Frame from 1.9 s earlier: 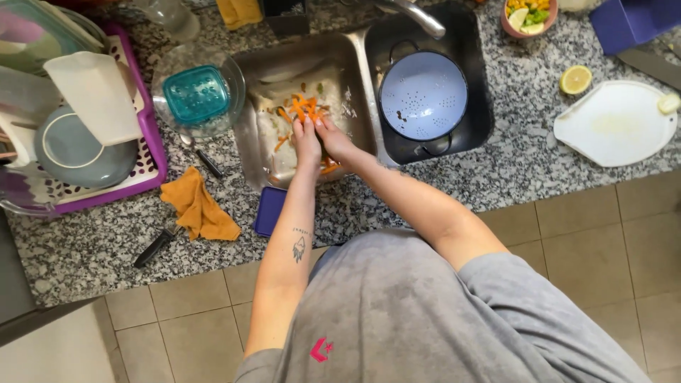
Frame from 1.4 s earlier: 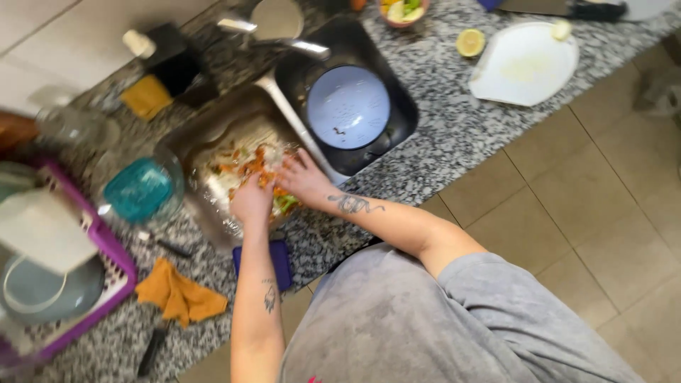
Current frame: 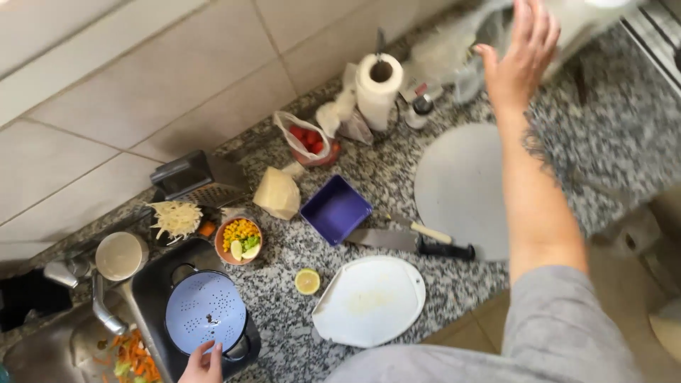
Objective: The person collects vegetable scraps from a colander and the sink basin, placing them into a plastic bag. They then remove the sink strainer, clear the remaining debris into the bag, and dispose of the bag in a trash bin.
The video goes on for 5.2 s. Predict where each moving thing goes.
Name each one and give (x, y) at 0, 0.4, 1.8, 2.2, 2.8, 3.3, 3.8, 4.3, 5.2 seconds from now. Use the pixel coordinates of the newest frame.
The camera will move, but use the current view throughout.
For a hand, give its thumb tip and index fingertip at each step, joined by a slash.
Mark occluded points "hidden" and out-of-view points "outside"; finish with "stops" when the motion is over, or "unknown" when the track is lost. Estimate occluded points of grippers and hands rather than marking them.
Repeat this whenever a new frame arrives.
clear plastic bag: (484, 48) (484, 48) hidden outside outside outside outside outside outside
left hand: (222, 338)/(214, 346) (197, 370)/(198, 367) outside outside outside outside outside outside outside
right hand: (474, 44)/(521, 1) outside unknown

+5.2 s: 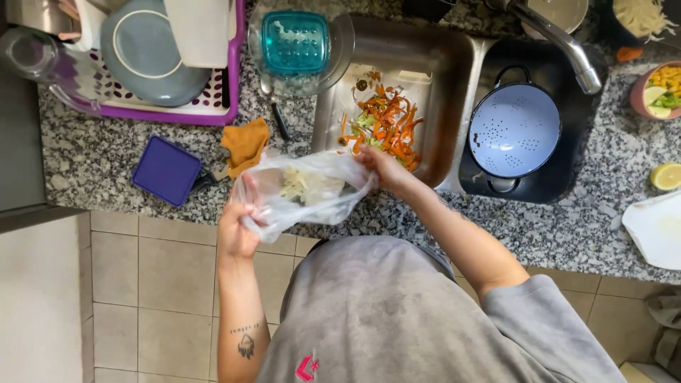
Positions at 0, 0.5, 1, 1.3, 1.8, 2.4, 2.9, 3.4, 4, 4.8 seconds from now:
clear plastic bag: (306, 189) (298, 196) (299, 193) (296, 202) (283, 223) (276, 233) (259, 222) (274, 198) (280, 193) (271, 191)
bunch of carrot peels and lettuce scraps: (385, 126) (381, 136) (398, 163) (393, 166) (410, 119) (333, 143) (270, 211) (281, 195) (289, 190) (282, 185)
left hand: (253, 208)/(245, 175) (242, 227)/(236, 203) (254, 225)/(222, 198) (232, 245)/(206, 226) (240, 247)/(214, 214) (291, 265)/(211, 213) (274, 283)/(185, 224) (258, 260)/(187, 207) (264, 250)/(198, 200) (255, 250)/(190, 204)
right hand: (360, 144)/(361, 158) (357, 150)/(359, 111) (386, 181)/(390, 158) (392, 175)/(389, 154) (394, 138)/(397, 109) (318, 180)/(308, 133) (287, 222)/(254, 206) (383, 177)/(372, 174) (409, 141)/(400, 139) (370, 96)/(373, 71)

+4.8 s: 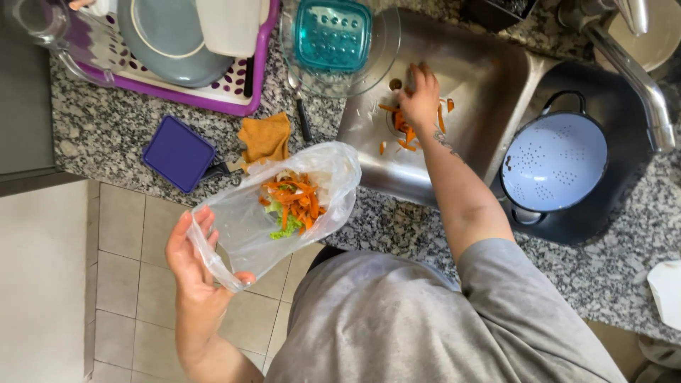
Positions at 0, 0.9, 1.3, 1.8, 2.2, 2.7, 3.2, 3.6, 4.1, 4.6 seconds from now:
clear plastic bag: (279, 211) (282, 221) (286, 220) (289, 218) (290, 215) (289, 217) (292, 217) (287, 218) stops
left hand: (253, 276)/(188, 218) (256, 286)/(194, 230) (262, 282)/(206, 226) (265, 283)/(209, 226) (262, 281)/(206, 227) (264, 283)/(209, 228) (266, 280)/(212, 225) (261, 285)/(207, 230) stops
right hand: (399, 94)/(408, 67) (391, 130)/(392, 124) (406, 147)/(408, 142) (422, 120)/(430, 121) (393, 124)/(412, 101) (447, 100)/(459, 87) (390, 127)/(397, 99) (417, 140)/(422, 136) (419, 113)/(417, 100) (401, 127)/(404, 117)

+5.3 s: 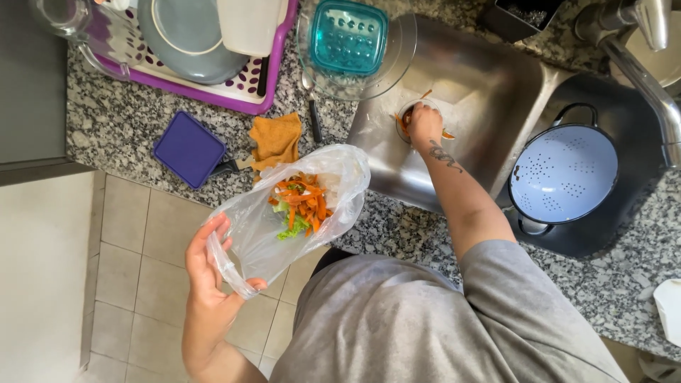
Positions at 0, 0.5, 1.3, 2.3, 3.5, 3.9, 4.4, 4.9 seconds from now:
clear plastic bag: (291, 214) (270, 235) (260, 259) (250, 284) (259, 263) (253, 254) (266, 251) (251, 241)
round metal sink strainer: (415, 120) (417, 116) hidden (277, 218) (273, 185) (266, 197) (327, 188) (306, 197)
bunch of carrot peels and lettuce scraps: (301, 203) (273, 239) (243, 276) (248, 309) (257, 274) (254, 270) (265, 254) (247, 242)
left hand: (265, 282)/(215, 226) (250, 285)/(190, 231) (259, 318)/(189, 255) (265, 336)/(200, 271) (256, 288)/(192, 244) (258, 288)/(191, 241) (238, 270)/(198, 240) (295, 274)/(288, 253)
right hand: (420, 124)/(419, 117) (421, 124)/(428, 110) (262, 221)/(266, 216) (280, 224)/(281, 216) (267, 181)/(271, 176) (272, 195)/(274, 189) (331, 176)/(331, 192) (315, 189)/(311, 193)

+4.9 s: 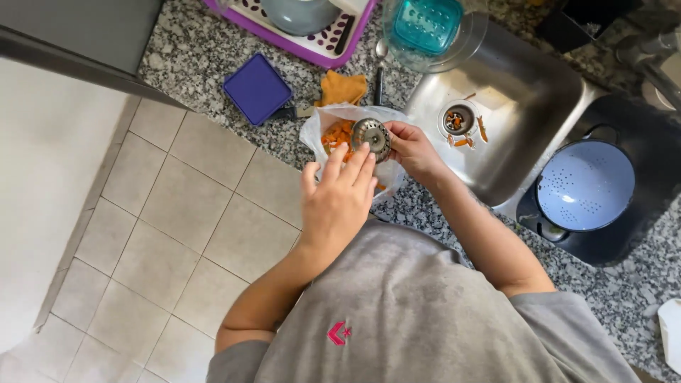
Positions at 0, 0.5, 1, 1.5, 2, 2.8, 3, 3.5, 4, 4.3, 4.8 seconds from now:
clear plastic bag: (343, 138) (337, 151) (344, 146) (372, 137) (392, 115) (386, 115) (385, 116) (388, 114) (380, 116) stops
round metal sink strainer: (370, 139) (370, 138) (369, 143) (481, 106) (491, 103) (504, 99) stops
bunch of carrot peels and lettuce scraps: (338, 138) (350, 154) (352, 152) (377, 140) (403, 116) (397, 117) (395, 116) (398, 115) (390, 118) stops
left hand: (373, 179)/(373, 156) (369, 179)/(353, 149) (370, 179)/(360, 155) (374, 160)/(374, 146) (408, 152)/(409, 143) (398, 152)/(399, 146) (402, 154)/(403, 146) (403, 152)/(403, 147) (387, 156)/(387, 150) stops
right hand: (382, 131)/(376, 136) (384, 125)/(378, 128) (382, 129)/(377, 132) (488, 105)/(491, 103) (483, 118)/(489, 110) (456, 131)/(455, 128) (462, 112)/(468, 98) (436, 149)/(439, 141) (453, 120)/(457, 119) (453, 116)/(455, 119) (462, 123)/(463, 122)

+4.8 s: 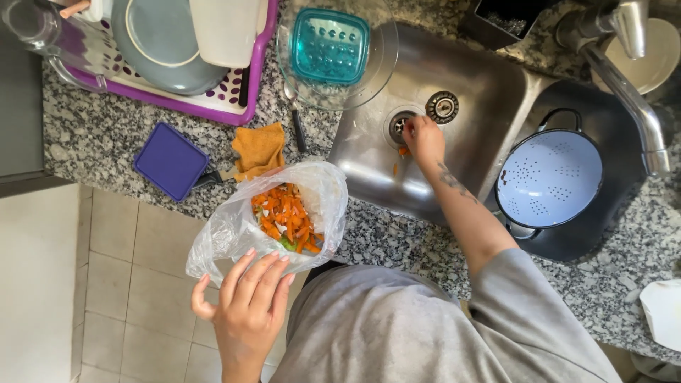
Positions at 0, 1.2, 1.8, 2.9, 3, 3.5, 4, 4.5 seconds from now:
clear plastic bag: (272, 221) (272, 228) (273, 226) (277, 234) (281, 236) (286, 234) (287, 239) (270, 263)
bunch of carrot peels and lettuce scraps: (285, 218) (285, 227) (287, 225) (289, 232) (292, 235) (298, 233) (300, 239) (281, 264)
small bunch of carrot peels: (403, 152) (403, 152) (413, 152) hidden hidden (417, 191) (453, 219) (451, 230)
left hand: (288, 268)/(286, 261) (295, 272)/(296, 266) (293, 271)/(293, 266) (297, 281)/(299, 274) (299, 282)/(302, 276) (305, 285)/(309, 280) (303, 291)/(308, 289) (273, 319)/(276, 318)
right hand: (409, 132)/(410, 131) (419, 162)/(431, 165) (433, 130)/(430, 102) (425, 186)/(394, 167) (415, 189)/(387, 171) (424, 193)/(406, 170) (451, 216)/(462, 218) (454, 219)/(454, 217)

